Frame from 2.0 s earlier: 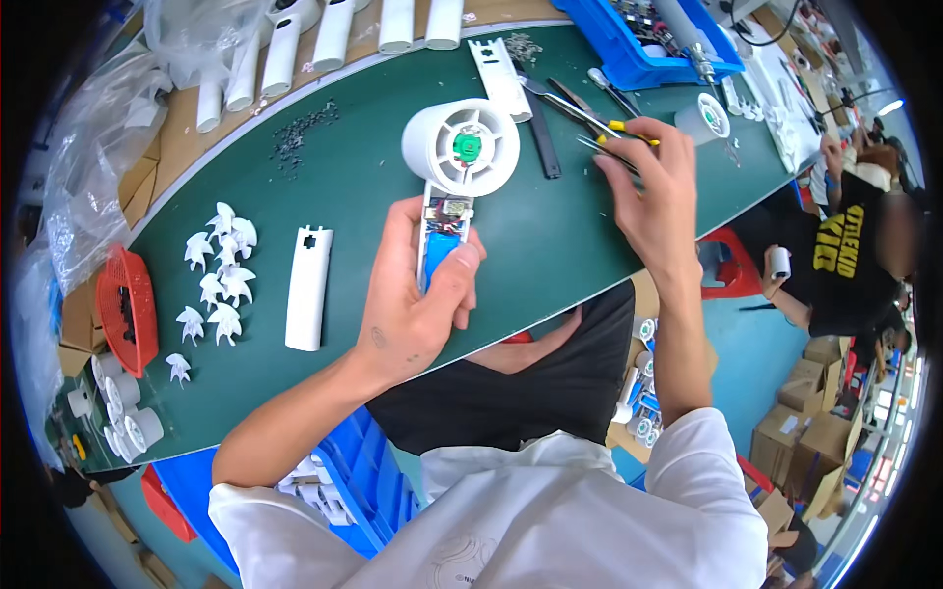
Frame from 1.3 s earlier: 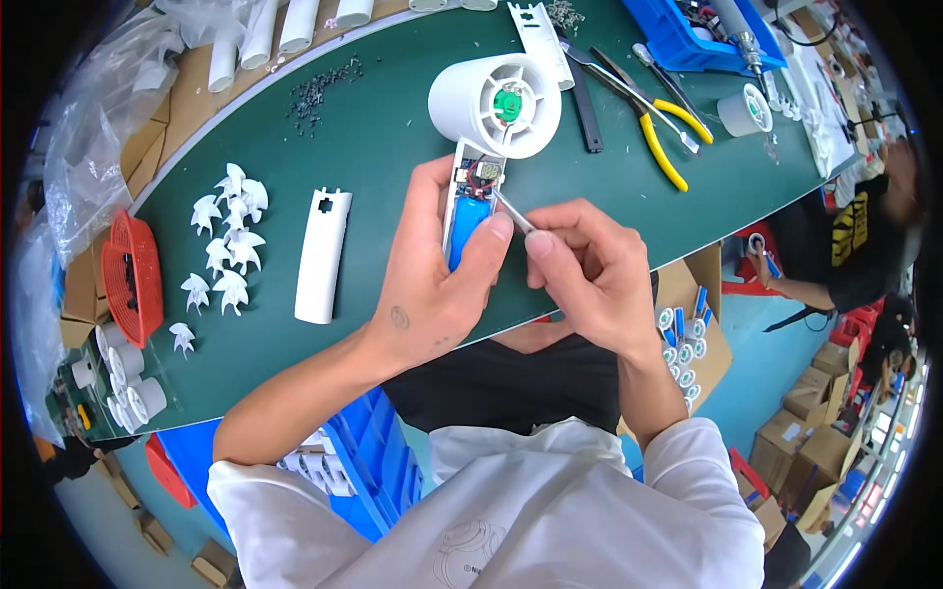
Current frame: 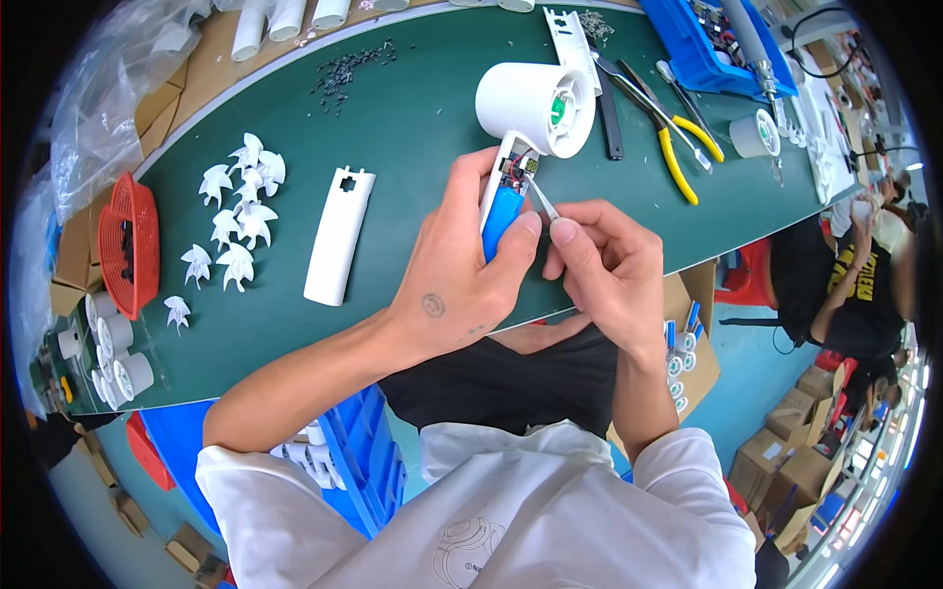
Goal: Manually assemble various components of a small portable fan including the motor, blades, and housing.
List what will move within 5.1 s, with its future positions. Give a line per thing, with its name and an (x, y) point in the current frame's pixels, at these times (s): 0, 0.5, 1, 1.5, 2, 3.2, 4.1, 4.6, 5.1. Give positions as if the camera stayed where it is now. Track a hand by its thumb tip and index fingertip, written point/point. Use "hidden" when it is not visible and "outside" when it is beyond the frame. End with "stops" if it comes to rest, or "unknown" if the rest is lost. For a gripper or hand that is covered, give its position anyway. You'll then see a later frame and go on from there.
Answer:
white handheld fan body: (523, 146) (528, 148) (533, 151) (535, 148) (537, 154) (510, 141) (587, 252) (489, 201) (494, 174)
metal tweezers: (551, 212) (552, 210) (551, 211) (561, 215) (589, 208) (579, 191) (564, 136) stops
white handle cover: (337, 236) (337, 236) (337, 236) (337, 236) (337, 236) (337, 236) (355, 221) (441, 296) (427, 260)
left hand: (532, 224)/(510, 167) (538, 228)/(517, 167) (536, 221)/(529, 181) (532, 215)/(532, 194) (528, 224)/(526, 190) (536, 247)/(504, 159) (372, 236)/(321, 190) (430, 299)/(399, 200) (435, 276)/(423, 192)
right hand: (558, 225)/(541, 217) (558, 222)/(541, 215) (552, 226)/(544, 221) (567, 226)/(552, 227) (600, 222)/(568, 219) (581, 209)/(560, 201) (562, 297)/(551, 238) (445, 277)/(463, 184) (446, 242)/(459, 171)

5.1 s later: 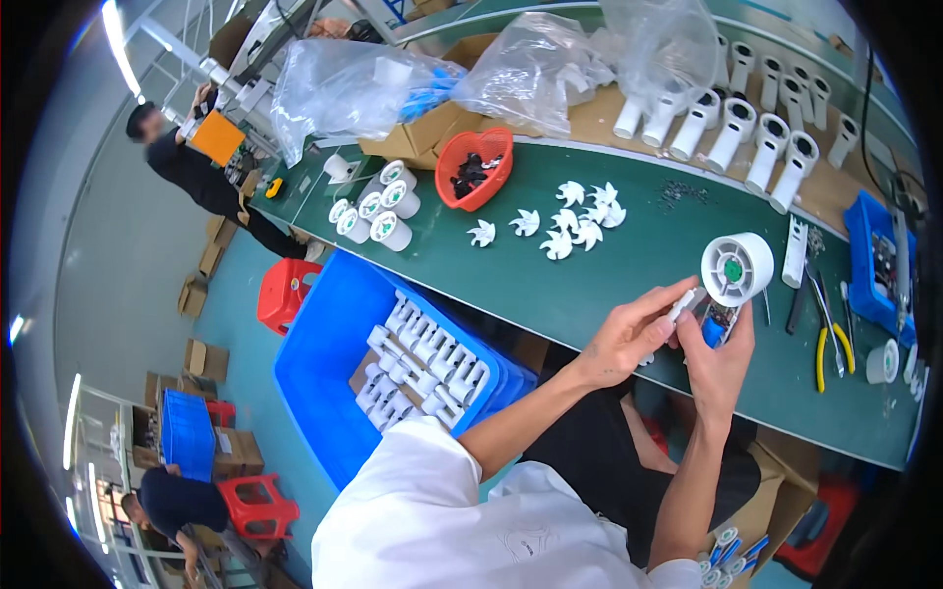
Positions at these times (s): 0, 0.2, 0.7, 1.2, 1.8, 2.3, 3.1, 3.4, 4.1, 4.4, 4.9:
white handheld fan body: (728, 292) (728, 287) (722, 239) (756, 301) (749, 300) (748, 299) (753, 312) (749, 305) (748, 309) (756, 311) (747, 309)
white handle cover: (675, 312) (674, 308) (642, 270) (706, 320) (715, 328) (721, 333) (731, 346) (727, 340) (683, 323) (693, 324) (697, 326)
left hand: (673, 323)/(688, 281) (672, 320)/(687, 279) (635, 250)/(637, 217) (710, 334)/(701, 291) (717, 341)/(715, 307) (724, 348)/(725, 312) (739, 355)/(735, 328) (732, 350)/(727, 319) (682, 332)/(676, 303) (693, 334)/(687, 303) (697, 337)/(692, 305)
right hand: (687, 312)/(712, 281) (685, 308)/(711, 272) (691, 255)/(696, 258) (770, 321)/(741, 289) (762, 321)/(739, 291) (759, 321)/(737, 290) (766, 328)/(735, 291) (766, 325)/(736, 291) (750, 324)/(731, 293) (752, 330)/(733, 293) (754, 333)/(730, 295)

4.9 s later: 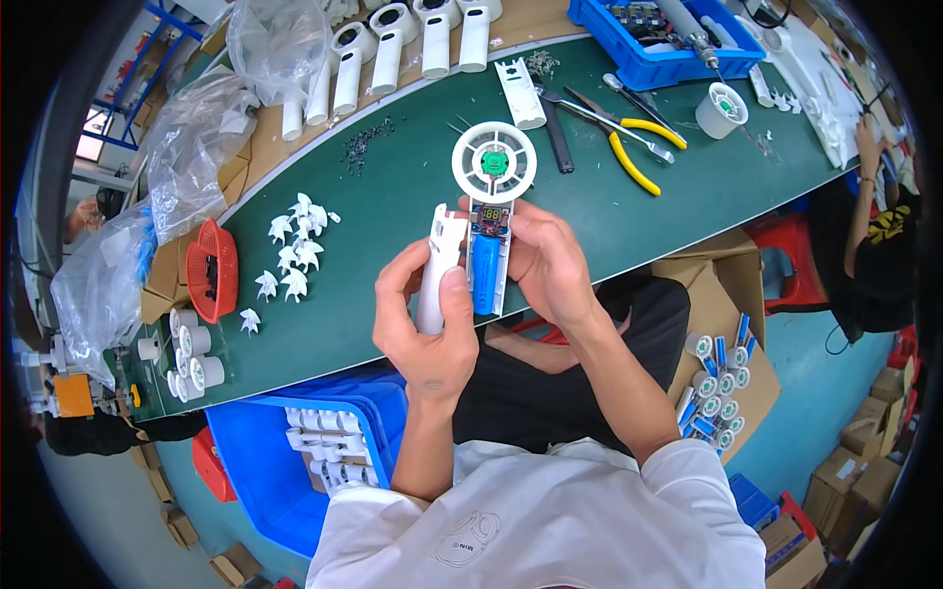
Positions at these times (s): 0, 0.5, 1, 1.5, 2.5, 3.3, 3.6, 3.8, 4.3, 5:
white handheld fan body: (492, 199) (481, 201) (475, 201) (501, 204) (515, 208) (449, 209) (452, 214) (455, 209) (457, 211) (474, 209)
white handle cover: (441, 265) (468, 260) (467, 255) (491, 261) (502, 258) (463, 264) (469, 267) (470, 262) (472, 268) (486, 264)
left hand: (452, 273)/(422, 249) (488, 264)/(455, 240) (490, 255)/(456, 234) (483, 267)/(492, 249) (507, 278)/(494, 237) (449, 271)/(481, 257) (478, 279)/(483, 253) (481, 276)/(482, 250) (463, 281)/(494, 260) (490, 275)/(502, 258)
right hand: (517, 215)/(466, 199) (508, 212)/(461, 202) (493, 229)/(454, 211) (509, 222)/(466, 211) (500, 240)/(477, 218) (475, 243)/(443, 221) (481, 246)/(447, 225) (482, 240)/(449, 226) (496, 216)/(442, 231) (506, 213)/(453, 221)

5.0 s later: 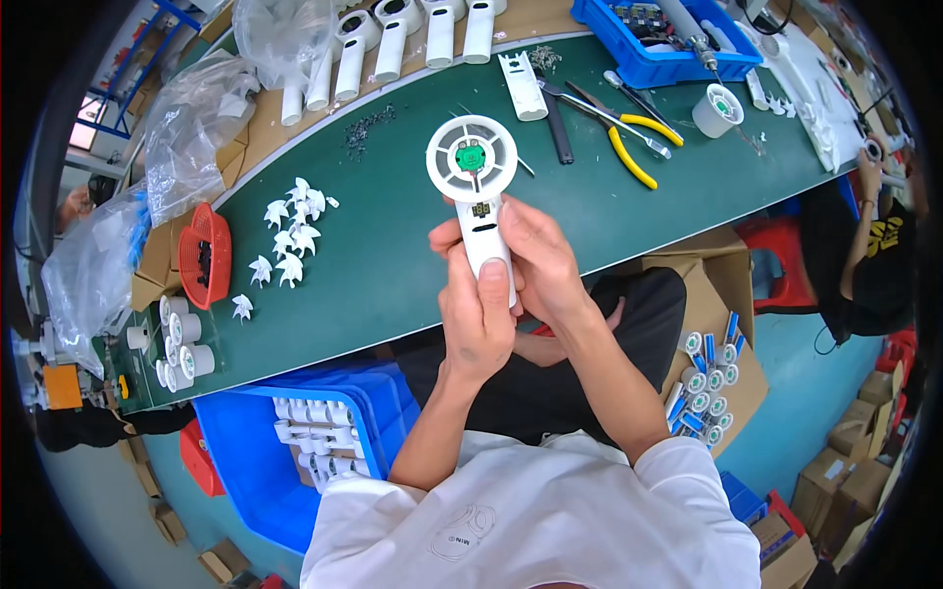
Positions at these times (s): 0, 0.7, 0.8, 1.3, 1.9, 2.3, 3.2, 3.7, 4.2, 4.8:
white handheld fan body: (476, 196) (436, 209) (432, 211) (435, 237) (438, 226) stops
metal tweezers: (523, 163) (521, 135) (523, 139) (572, 177) (519, 246) (507, 256) (503, 251) (507, 257) (508, 260) (520, 248)
white handle cover: (486, 250) (449, 257) (446, 260) (447, 270) (451, 262) stops
left hand: (491, 261)/(501, 246) (449, 239)/(453, 222) (450, 240)/(453, 222) (469, 237)/(452, 229) (477, 241)/(453, 223) (475, 242)/(448, 221) (485, 241)/(456, 234) stops
right hand: (508, 201)/(454, 208) (530, 136)/(539, 129) (540, 131)/(547, 124) (554, 198)/(553, 182) (484, 249)/(481, 230) (468, 254)/(462, 236) (472, 254)/(456, 236) (489, 253)/(457, 243) (489, 250)/(459, 248) (487, 249)/(469, 237)

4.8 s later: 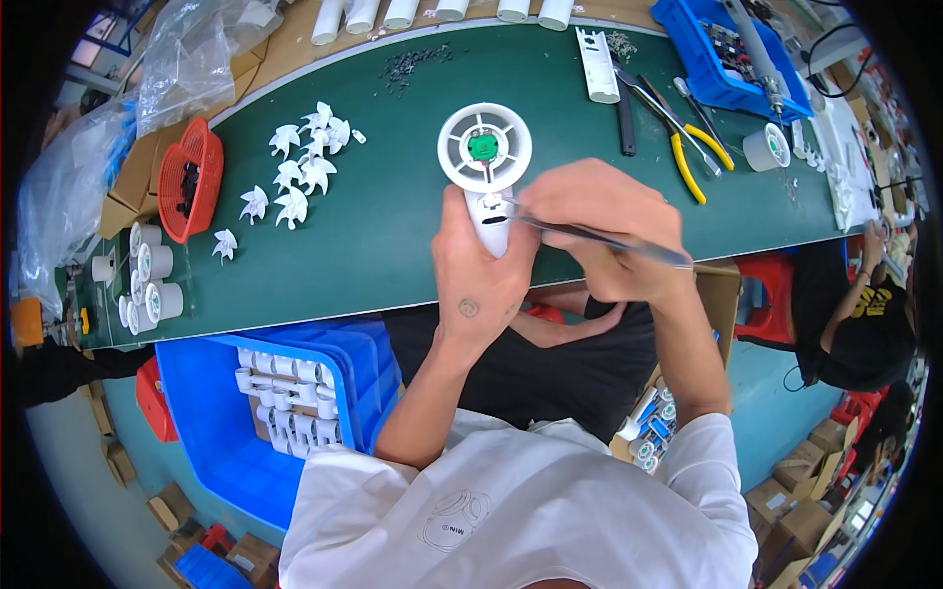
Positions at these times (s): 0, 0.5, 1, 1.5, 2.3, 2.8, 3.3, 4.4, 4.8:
white handheld fan body: (488, 187) (478, 192) (476, 191) (605, 114) (529, 20) (540, 49) (513, 53) (483, 50) (486, 53)
metal tweezers: (592, 236) (611, 157) (564, 131) (576, 149) (601, 189) (601, 189) (601, 189) hidden hidden
white handle cover: (494, 230) (487, 236) (486, 234) (600, 190) (538, 72) (550, 93) (535, 92) (506, 101) (511, 103)
small white oval button: (358, 135) (358, 135) (358, 135) (358, 135) (469, 50) (488, 75) (477, 64) (499, 77) (503, 82)
left hand: (531, 212)/(498, 198) (526, 213)/(495, 182) (525, 208)/(493, 179) (584, 173)/(571, 128) (456, 45)/(472, 41) (472, 90)/(471, 69) (476, 75)/(477, 73) (482, 94)/(481, 75) (498, 82)/(480, 63)
right hand: (555, 228)/(544, 210) (601, 160)/(599, 126) (570, 160)/(567, 145) (642, 156)/(564, 144) (510, 67)/(498, 37) (503, 88)/(507, 46) (487, 104)/(496, 53) (496, 125)/(478, 71) (514, 73)/(478, 71)

